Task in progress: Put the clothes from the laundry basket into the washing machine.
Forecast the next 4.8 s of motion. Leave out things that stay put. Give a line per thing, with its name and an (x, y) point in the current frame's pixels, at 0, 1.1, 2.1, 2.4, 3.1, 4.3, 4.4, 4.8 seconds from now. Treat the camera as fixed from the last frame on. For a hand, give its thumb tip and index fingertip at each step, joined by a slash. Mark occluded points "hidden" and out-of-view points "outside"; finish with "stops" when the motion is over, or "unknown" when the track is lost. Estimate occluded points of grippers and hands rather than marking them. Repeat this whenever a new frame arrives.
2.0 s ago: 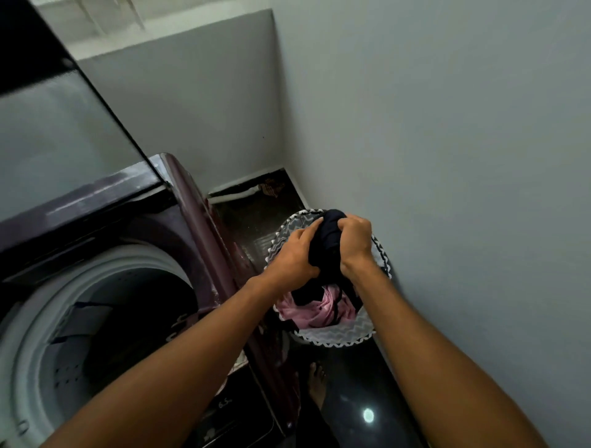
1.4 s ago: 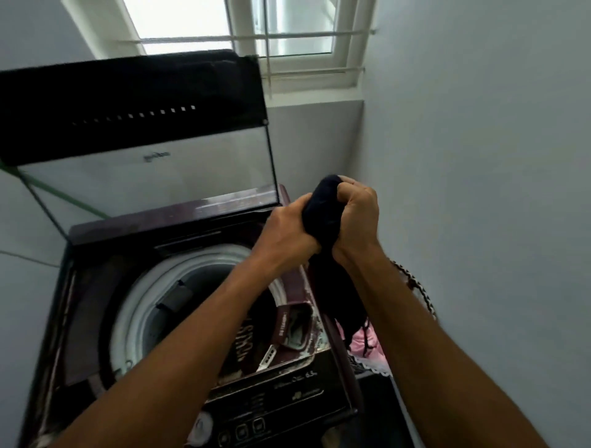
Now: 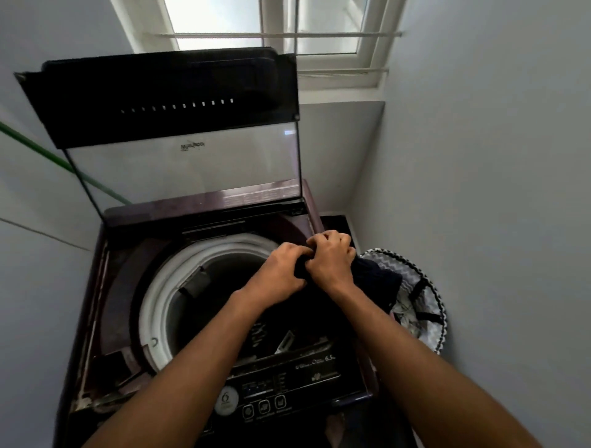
dark navy garment: (356, 286) (315, 291) (271, 291) (304, 273) (315, 267) (234, 272) (237, 272) (254, 274)
left hand: (302, 284)/(310, 251) (297, 270)/(311, 233) (242, 298)/(250, 271) (297, 275)/(297, 260) (313, 271)/(321, 245) (189, 274)/(189, 261) (184, 278)/(183, 268) (211, 290)/(217, 277)
right hand: (310, 257)/(310, 243) (296, 252)/(309, 252) (257, 269)/(260, 262) (298, 253)/(312, 239) (313, 263)/(331, 258) (192, 278)/(186, 262) (187, 285)/(181, 268) (215, 284)/(215, 285)

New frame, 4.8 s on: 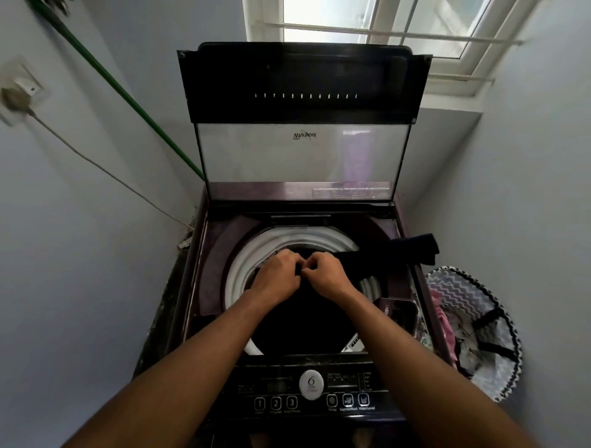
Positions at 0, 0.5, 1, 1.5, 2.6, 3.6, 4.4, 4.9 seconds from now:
pink cloth: (443, 323) (443, 323) (443, 323) (464, 332) (439, 324) (436, 240) (393, 284) (419, 289)
left hand: (301, 276)/(306, 265) (357, 269)/(364, 255) (408, 263)/(418, 255) (463, 296)/(468, 292) (446, 300)/(443, 280) (385, 142)/(400, 145) (361, 258)/(346, 252) (430, 292)/(443, 257)
right hand: (305, 272)/(304, 272) (377, 257)/(382, 251) (426, 264)/(426, 261) (474, 317)/(473, 321) (451, 292)/(444, 292) (415, 184)/(408, 187) (405, 273)/(385, 248) (426, 279)/(441, 257)

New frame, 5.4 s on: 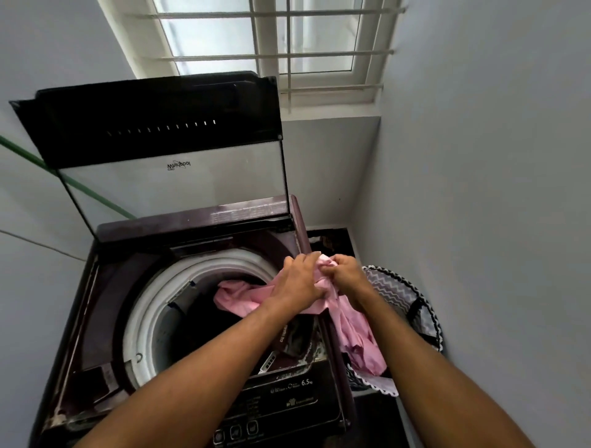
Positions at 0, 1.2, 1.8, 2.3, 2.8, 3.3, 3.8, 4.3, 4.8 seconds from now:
pink cloth: (319, 300) (283, 286) (272, 293) (277, 297) (234, 292) (266, 307) (261, 296) (256, 298) (253, 295)
left hand: (328, 289)/(319, 253) (214, 303)/(204, 296) (326, 301)/(315, 258) (311, 275)/(300, 241) (183, 267)/(157, 251) (228, 305)/(225, 284) (311, 303)/(312, 260) (306, 295)/(310, 253) (230, 276)/(225, 233)
right hand: (322, 272)/(322, 270) (206, 297)/(213, 303) (304, 268)/(326, 265) (300, 237)/(299, 241) (166, 254)/(157, 251) (239, 287)/(240, 281) (294, 287)/(323, 261) (301, 279)/(315, 267) (221, 251)/(230, 253)

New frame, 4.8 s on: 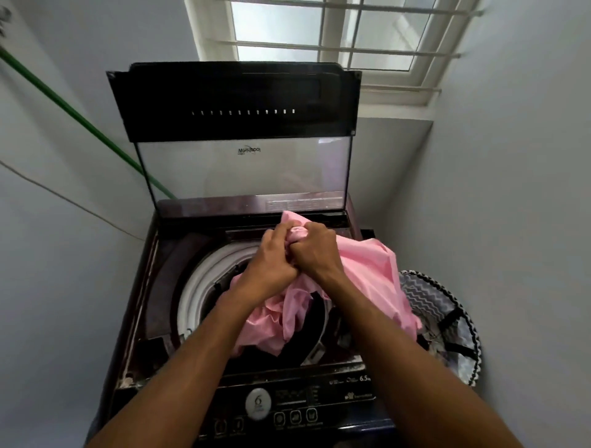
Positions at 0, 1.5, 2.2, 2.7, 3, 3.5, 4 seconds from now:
pink cloth: (319, 286) (294, 295) (296, 296) (333, 295) (322, 282) (274, 312) (267, 311)
left hand: (297, 265)/(295, 223) (360, 315)/(376, 272) (372, 297)/(377, 274) (301, 278)/(299, 261) (239, 285)/(233, 271) (256, 322)/(258, 296) (262, 332)/(267, 310)
right hand: (291, 240)/(297, 243) (350, 287)/(379, 275) (364, 279)/(378, 280) (289, 264)/(298, 265) (224, 279)/(232, 278) (273, 297)/(271, 284) (263, 323)/(269, 318)

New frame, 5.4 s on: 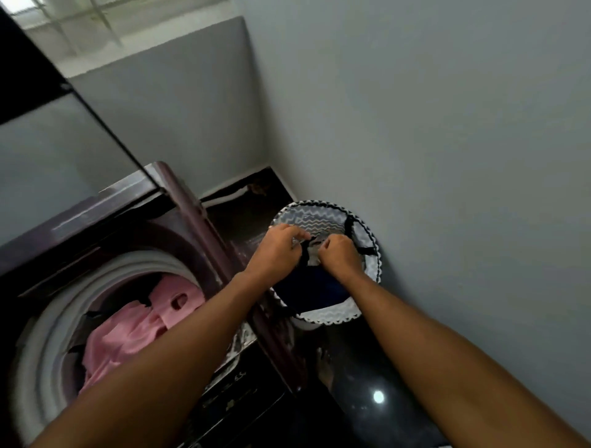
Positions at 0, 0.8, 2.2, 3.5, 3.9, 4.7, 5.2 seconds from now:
cream patterned sheet: (314, 253) (326, 245) (309, 261) (171, 307) (198, 315) (208, 309) (146, 297)
left hand: (292, 246)/(307, 239) (316, 256)/(322, 251) (313, 211)/(308, 205) (60, 337)/(59, 326) (211, 276)/(201, 240) (235, 261)/(224, 246) (57, 275)/(51, 276)
right hand: (324, 247)/(325, 251) (340, 254)/(345, 251) (309, 165)/(319, 180) (85, 310)/(72, 314) (207, 245)/(206, 230) (235, 258)/(244, 262) (94, 259)/(97, 265)

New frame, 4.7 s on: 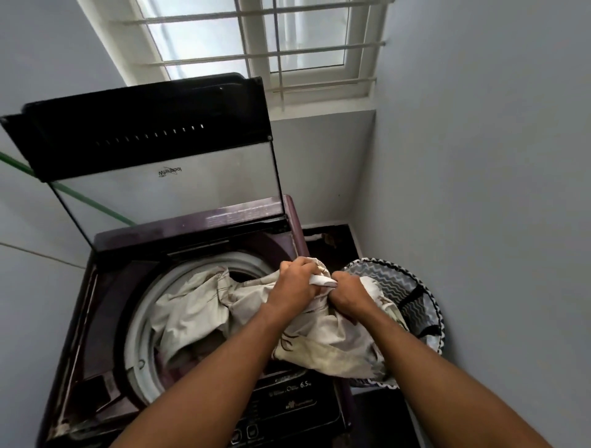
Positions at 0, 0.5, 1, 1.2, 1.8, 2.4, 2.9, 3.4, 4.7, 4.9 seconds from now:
cream patterned sheet: (291, 319) (262, 288) (251, 311) (250, 309) (251, 312) (261, 316) (253, 291) (257, 313) (264, 313) (269, 303)
left hand: (328, 288)/(322, 273) (226, 248)/(223, 248) (198, 318)/(202, 309) (209, 312)/(215, 283) (315, 304)/(310, 254) (297, 285)/(300, 262) (183, 284)/(187, 261) (210, 366)/(221, 354) (288, 287)/(292, 253) (241, 295)/(249, 265)
right hand: (325, 286)/(332, 293) (246, 247)/(246, 252) (219, 312)/(218, 305) (217, 307)/(225, 290) (290, 273)/(329, 262) (300, 271)/(313, 262) (183, 271)/(196, 263) (216, 354)/(225, 350) (291, 270)/(288, 256) (244, 283)/(241, 265)

